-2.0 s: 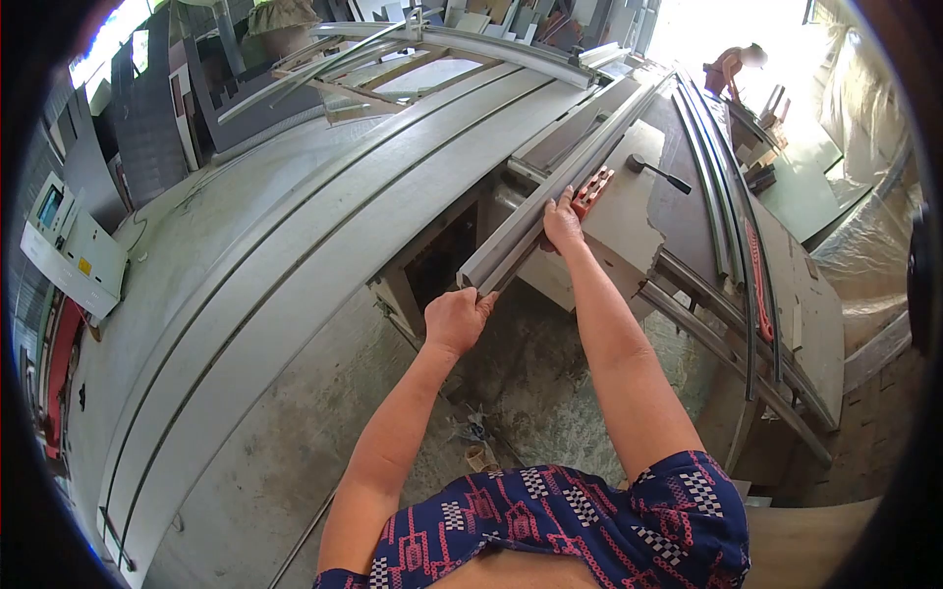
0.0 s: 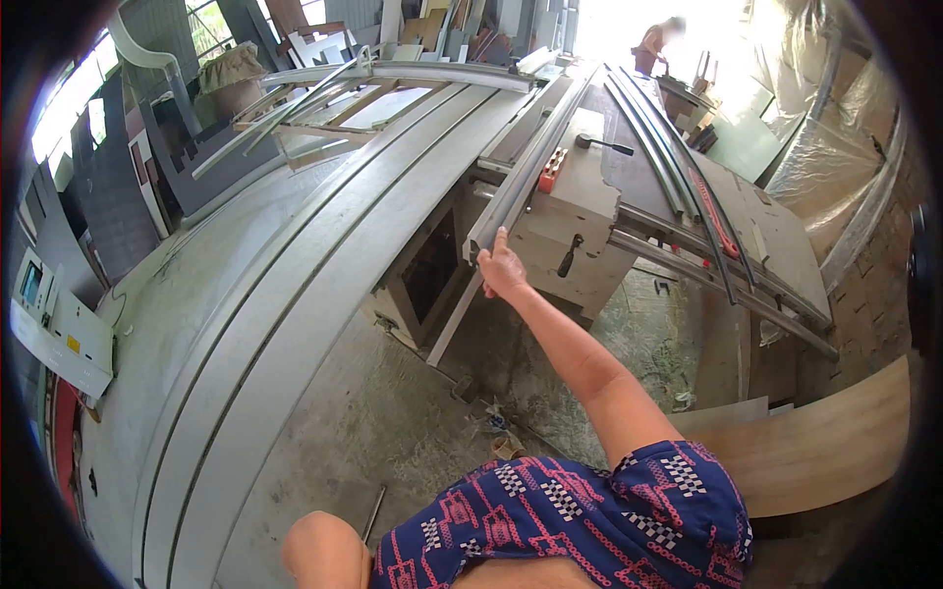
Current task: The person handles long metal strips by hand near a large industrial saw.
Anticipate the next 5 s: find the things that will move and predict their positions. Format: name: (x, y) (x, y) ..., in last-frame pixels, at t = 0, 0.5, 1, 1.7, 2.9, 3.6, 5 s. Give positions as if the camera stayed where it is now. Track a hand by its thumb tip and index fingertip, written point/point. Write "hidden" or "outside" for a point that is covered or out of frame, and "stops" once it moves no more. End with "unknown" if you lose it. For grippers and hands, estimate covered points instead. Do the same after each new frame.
long grey strip: hidden (515, 218) (518, 206) (503, 217) (442, 321) (488, 250) (464, 288)

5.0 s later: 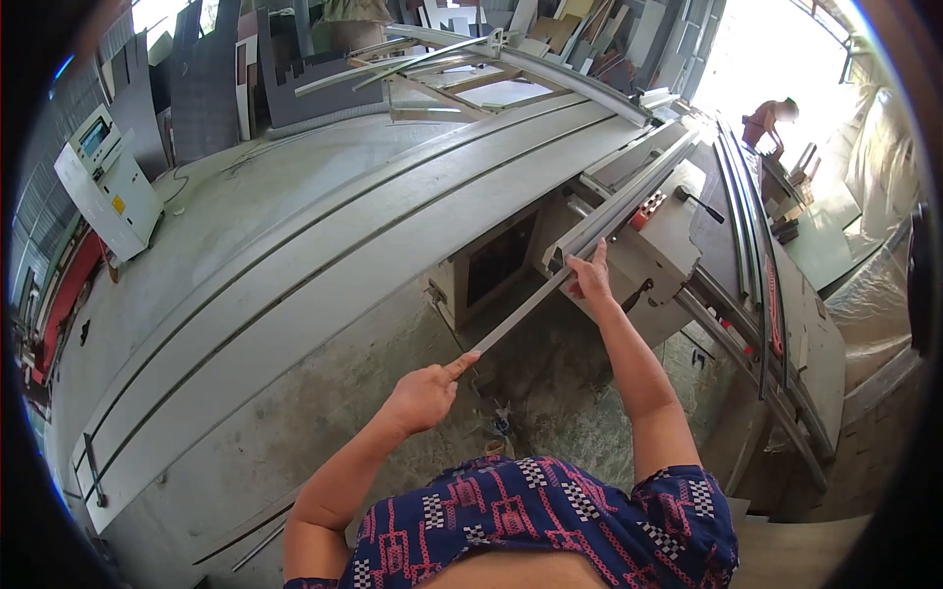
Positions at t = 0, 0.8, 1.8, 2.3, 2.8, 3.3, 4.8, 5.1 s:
long grey strip: (542, 293) (503, 336) (425, 387) (392, 410) (357, 441) (268, 434) (286, 284) (291, 279)
left hand: (451, 391)/(470, 354) (369, 469)/(386, 436) (279, 513)/(287, 487) (245, 523)/(249, 500) (220, 542)/(218, 523) (190, 524)/(179, 506) (242, 341)/(234, 333) (241, 341)/(232, 334)
right hand: (570, 260)/(602, 243) (577, 269)/(610, 249) (522, 305)/(560, 282) (484, 335)/(529, 309) (439, 376)/(459, 358) (399, 324)/(411, 317) (586, 455)/(586, 455) (582, 473)/(590, 470)

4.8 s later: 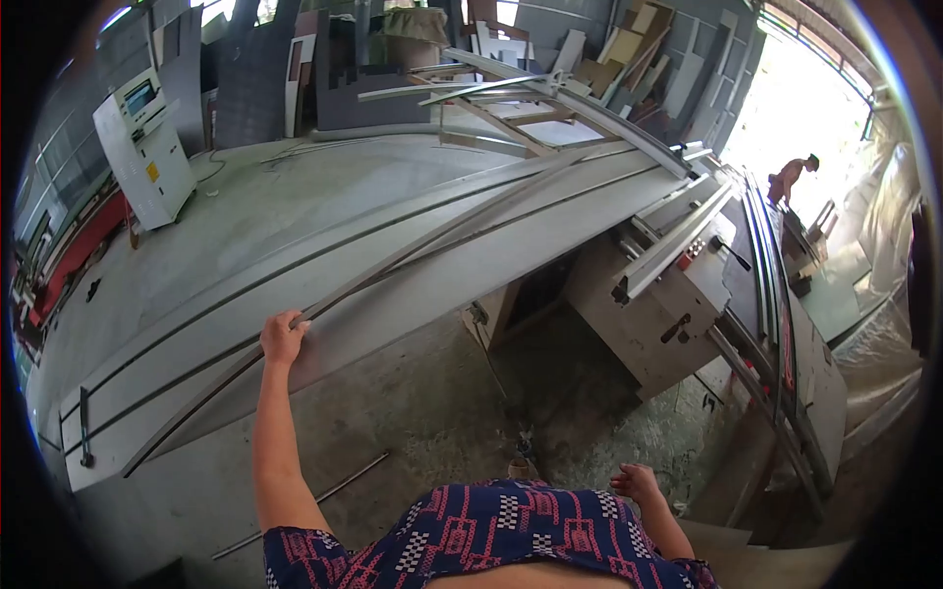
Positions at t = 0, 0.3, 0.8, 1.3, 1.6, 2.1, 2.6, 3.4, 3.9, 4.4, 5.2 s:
long grey strip: (368, 275) (372, 271) (432, 265) stops
long dark grey strip: (775, 294) (775, 294) (775, 294) (775, 294) (775, 294) (787, 315) (805, 309) (717, 339) (693, 378) (658, 367) (599, 389)
left hand: (306, 325)/(297, 316) (301, 325)/(292, 316) (309, 324)/(293, 302) (323, 419)/(311, 408) (413, 468)/(401, 462) (527, 486)/(517, 476) (619, 477)/(609, 466) (733, 393)/(727, 386) (695, 461)/(689, 441) (593, 519)/(586, 487) (627, 456)/(625, 415)
right hand: (624, 466)/(621, 468) (616, 485)/(620, 484) (612, 524)/(617, 525) (701, 451)/(707, 453) (763, 427)/(780, 429) (770, 414)/(777, 415) (807, 380)/(804, 385) (695, 484)/(679, 489) (733, 344)/(715, 347) (712, 328)/(700, 332) (659, 377)/(660, 378)

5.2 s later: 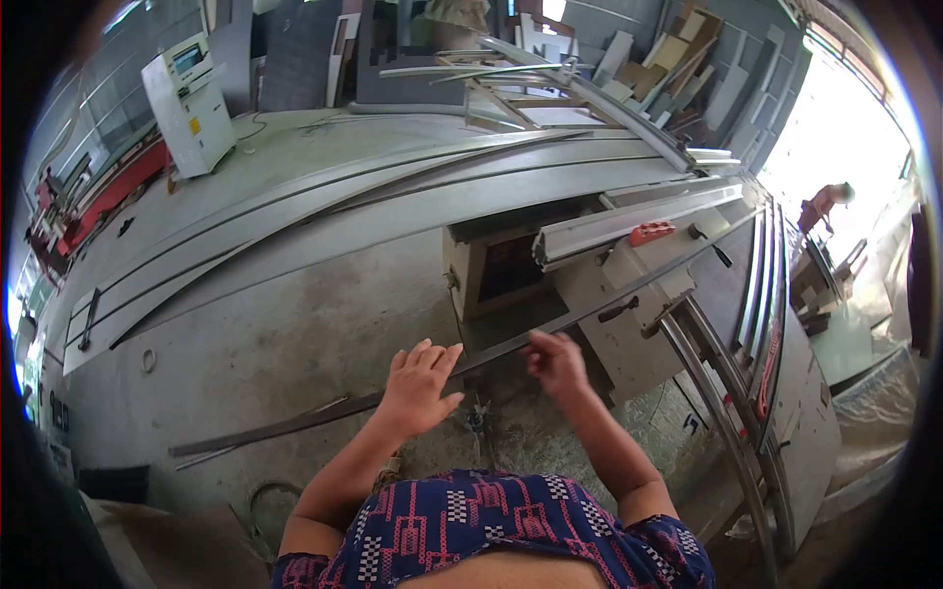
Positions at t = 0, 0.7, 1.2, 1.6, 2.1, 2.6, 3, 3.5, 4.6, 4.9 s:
long dark grey strip: (501, 349) (534, 345) (500, 349) (448, 286) (392, 287) (395, 297) (386, 311) (371, 319) (362, 339) (363, 334)
left hand: (457, 400)/(457, 349) (419, 416)/(418, 392) (346, 422)/(339, 406) (198, 363)/(169, 358) (220, 347)/(228, 335) (211, 359)/(221, 358) (206, 363)/(216, 363) (208, 362)/(217, 362) (219, 375)/(223, 373) (220, 374)/(224, 370)
right hand: (535, 333)/(540, 336) (646, 285)/(639, 294) (627, 273)/(620, 287) (542, 223)/(519, 238) (430, 248)/(416, 266) (469, 261)/(479, 267) (467, 266)/(468, 280) (468, 273)/(484, 282) (488, 273)/(522, 273) (484, 271)/(525, 271)

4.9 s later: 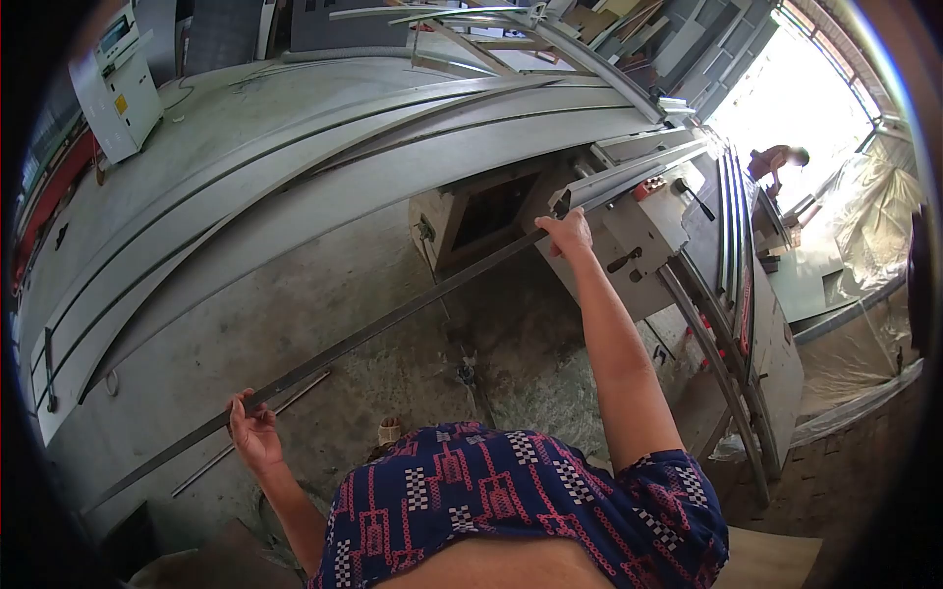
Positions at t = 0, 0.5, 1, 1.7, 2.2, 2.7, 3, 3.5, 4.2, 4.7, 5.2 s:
long dark grey strip: (413, 306) (420, 304) (422, 311) (433, 303) (391, 311) (345, 329) (296, 352) (306, 355) (404, 301) (411, 286) (419, 296)
left hand: (232, 403)/(234, 394) (255, 400)/(253, 389) (294, 385)/(291, 376) (341, 360)/(337, 351) (369, 325)/(364, 316) (380, 308)/(375, 302) (380, 305)/(378, 299) (188, 428)/(197, 386) (173, 422)/(171, 400) (179, 409)/(178, 392) (205, 412)/(209, 402)
right hand: (539, 221)/(572, 220) (550, 214)/(587, 210) (561, 203)/(587, 211) (562, 204)/(587, 210) (565, 207)/(570, 206) (422, 317)/(394, 279) (420, 299)/(412, 282) (423, 302)/(427, 285) (487, 271)/(487, 229) (528, 238)/(543, 208) (546, 233)/(563, 206)

